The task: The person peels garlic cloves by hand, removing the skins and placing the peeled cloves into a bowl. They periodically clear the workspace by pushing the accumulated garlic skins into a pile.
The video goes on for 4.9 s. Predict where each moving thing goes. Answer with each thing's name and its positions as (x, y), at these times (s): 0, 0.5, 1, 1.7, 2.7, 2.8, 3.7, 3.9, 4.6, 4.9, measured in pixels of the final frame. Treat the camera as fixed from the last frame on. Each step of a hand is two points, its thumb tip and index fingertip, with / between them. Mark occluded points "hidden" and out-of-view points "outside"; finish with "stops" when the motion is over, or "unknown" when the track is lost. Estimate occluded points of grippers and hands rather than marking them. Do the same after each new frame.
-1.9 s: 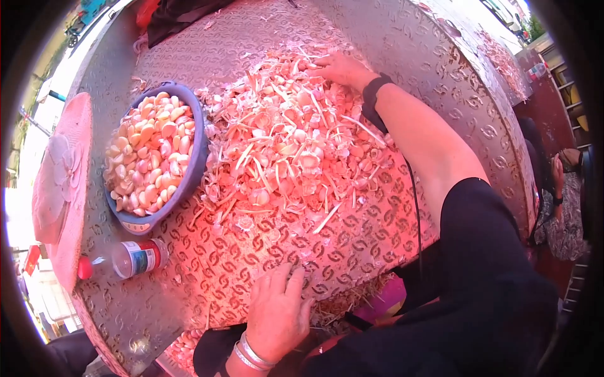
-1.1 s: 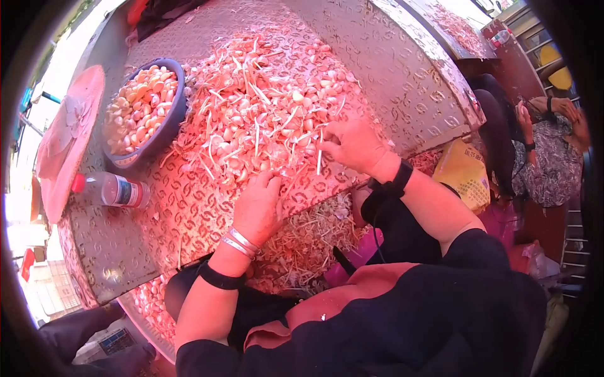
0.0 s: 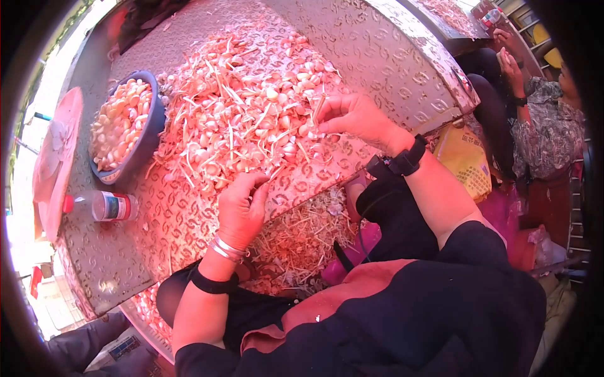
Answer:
small garlic clove: hidden hidden (278, 171) (257, 177) (268, 176) (263, 175) hidden hidden hidden hidden
small garlic clove: hidden hidden hidden hidden hidden hidden (304, 132) (290, 154) (261, 176) (267, 152)
left hand: (265, 188)/(265, 180) (271, 188)/(271, 182) (279, 180)/(278, 162) (253, 177)/(258, 173) (266, 178)/(264, 173) (262, 178)/(259, 172) (269, 179)/(271, 174) (270, 174)/(267, 165) (252, 171)/(256, 171) (274, 183)/(270, 168)
right hand: (323, 123)/(320, 120) (329, 127)/(323, 125) (282, 169)/(268, 160) (337, 125)/(331, 117) (278, 181)/(266, 169) (274, 180)/(262, 170) (316, 141)/(310, 137) (296, 158)/(290, 154) (267, 175)/(256, 164) (273, 148)/(262, 146)

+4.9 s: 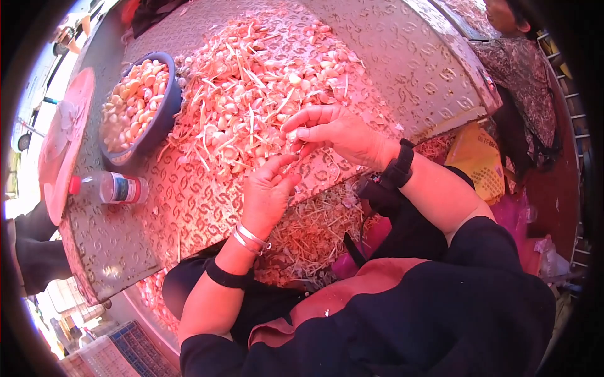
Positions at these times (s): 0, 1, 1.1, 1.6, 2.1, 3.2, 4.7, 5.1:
plump garlic clove: hidden hidden hidden (273, 175) (265, 182) (280, 146) (271, 184) (275, 222)
left hand: (296, 169)/(292, 154) (271, 160)/(282, 158) (268, 160)/(282, 162) (259, 154)/(282, 151) (260, 156)/(277, 166) (273, 150)/(274, 141) (259, 180)/(263, 175) (300, 374)/(311, 334)
right hand: (300, 133)/(287, 130) (347, 110)/(342, 104) (346, 108)/(342, 101) (303, 120)/(295, 116) (326, 117)/(319, 109) (284, 140)/(280, 136) (275, 173)/(264, 168) (274, 177)/(254, 168)

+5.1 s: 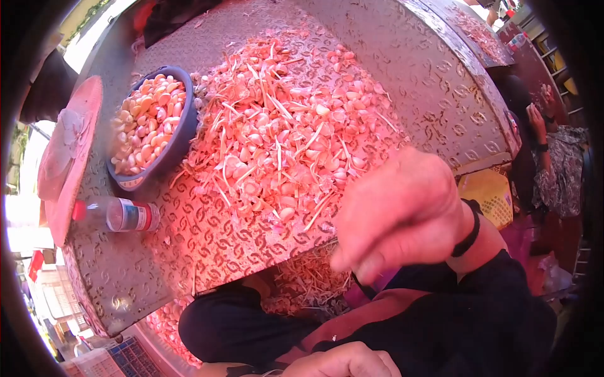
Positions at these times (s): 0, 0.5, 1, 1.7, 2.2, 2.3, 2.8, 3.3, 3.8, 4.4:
plump garlic clove: (337, 290) (366, 374) (281, 204) (265, 194) (262, 198) (259, 198) (219, 190) hidden hidden hidden
few garlic cloves: hidden hidden hidden hidden (327, 142) (317, 158) hidden hidden hidden hidden
left hand: outside outside/(352, 360) (269, 206)/(268, 196) (255, 199)/(252, 188) (252, 202)/(252, 182) (252, 201)/(248, 185) (214, 196)/(209, 189) (132, 167)/(134, 159) (279, 222)/(278, 214) (276, 217)/(277, 211)
right hand: (362, 265)/(341, 257) (336, 120)/(333, 109) (361, 101)/(355, 102) (364, 88)/(359, 81) (320, 124)/(297, 132) (309, 144)/(282, 145) (288, 190)/(280, 196) (277, 205)/(262, 194) (291, 221)/(258, 189) (302, 223)/(254, 190)

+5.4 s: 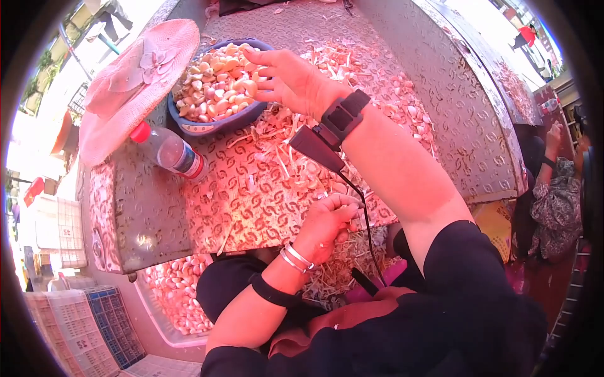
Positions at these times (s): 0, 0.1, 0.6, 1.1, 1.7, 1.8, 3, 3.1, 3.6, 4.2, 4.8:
garlic clove: hidden hidden hidden hidden hidden hidden (435, 254) (428, 243) (402, 210) (376, 180) (375, 177)
left hand: (357, 205)/(357, 205) (349, 199)/(352, 204) (359, 200)/(363, 194) (361, 192)/(364, 189) (356, 190)/(358, 182) (357, 184)/(357, 178) (422, 248)/(421, 227) (458, 360)/(484, 346) (445, 355)/(464, 348) (369, 184)/(365, 174) (373, 176)/(376, 172)
right hand: (251, 58)/(243, 61) (270, 64)/(265, 64) (391, 160)/(387, 153) (398, 141)/(394, 136) (375, 161)/(374, 152) (379, 150)/(379, 143) (457, 263)/(457, 252) (499, 334)/(496, 340) (490, 349)/(488, 355) (385, 194)/(377, 170) (397, 165)/(383, 169)

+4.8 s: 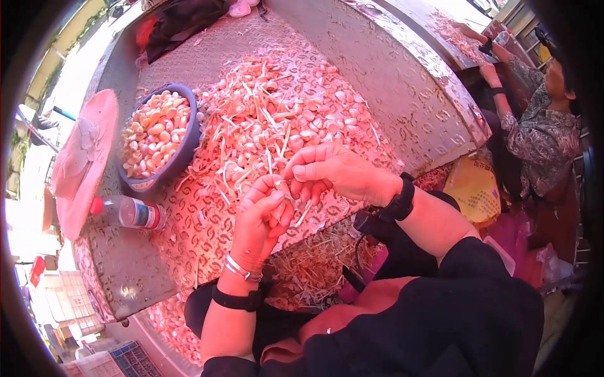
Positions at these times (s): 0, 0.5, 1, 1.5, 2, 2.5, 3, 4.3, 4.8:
garlic clove: (281, 188) (262, 207) hidden hidden hidden hidden hidden hidden hidden
slender garlic clove: hidden hidden hidden (271, 174) (270, 178) hidden hidden (250, 193) (242, 214)
left hand: (277, 188)/(283, 182) (261, 185)/(267, 176) (272, 182)/(273, 176) (264, 175)/(266, 174) (263, 179)/(262, 178) (259, 184)/(259, 186) (276, 192)/(275, 191) (238, 185)/(253, 177) (234, 193)/(239, 190)
right hand: (298, 168)/(288, 177) (314, 158)/(307, 153) (297, 160)/(294, 155) (287, 156)/(283, 160) (273, 181)/(271, 177) (441, 376)/outside outside (277, 179)/(267, 179) (258, 162)/(253, 158)

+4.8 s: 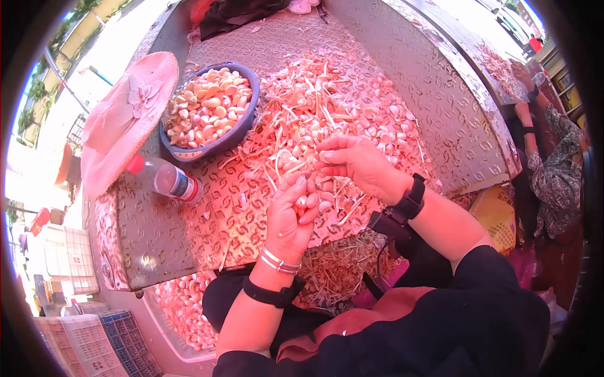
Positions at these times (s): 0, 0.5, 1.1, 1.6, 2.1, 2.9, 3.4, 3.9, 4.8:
slender garlic clove: (302, 202) (295, 193) (319, 204) hidden hidden hidden hidden hidden hidden
garlic clove: hidden hidden (364, 158) (335, 185) (325, 194) (339, 195) (339, 201) (341, 199) hidden
left hand: (299, 179)/(304, 177) (286, 170)/(297, 161) (321, 178)/(330, 177) (334, 189)/(332, 179) (313, 178)/(336, 176) (333, 190)/(338, 177) (332, 197)/(339, 186) (327, 183)/(343, 176) (337, 184)/(340, 177)
right hand: (326, 155)/(320, 150) (328, 123)/(322, 119) (365, 166)/(356, 156) (345, 188)/(339, 178) (350, 178)/(348, 170) (388, 128)/(383, 122) (396, 134)/(396, 125) (378, 133)/(373, 128) (362, 157)/(350, 152)

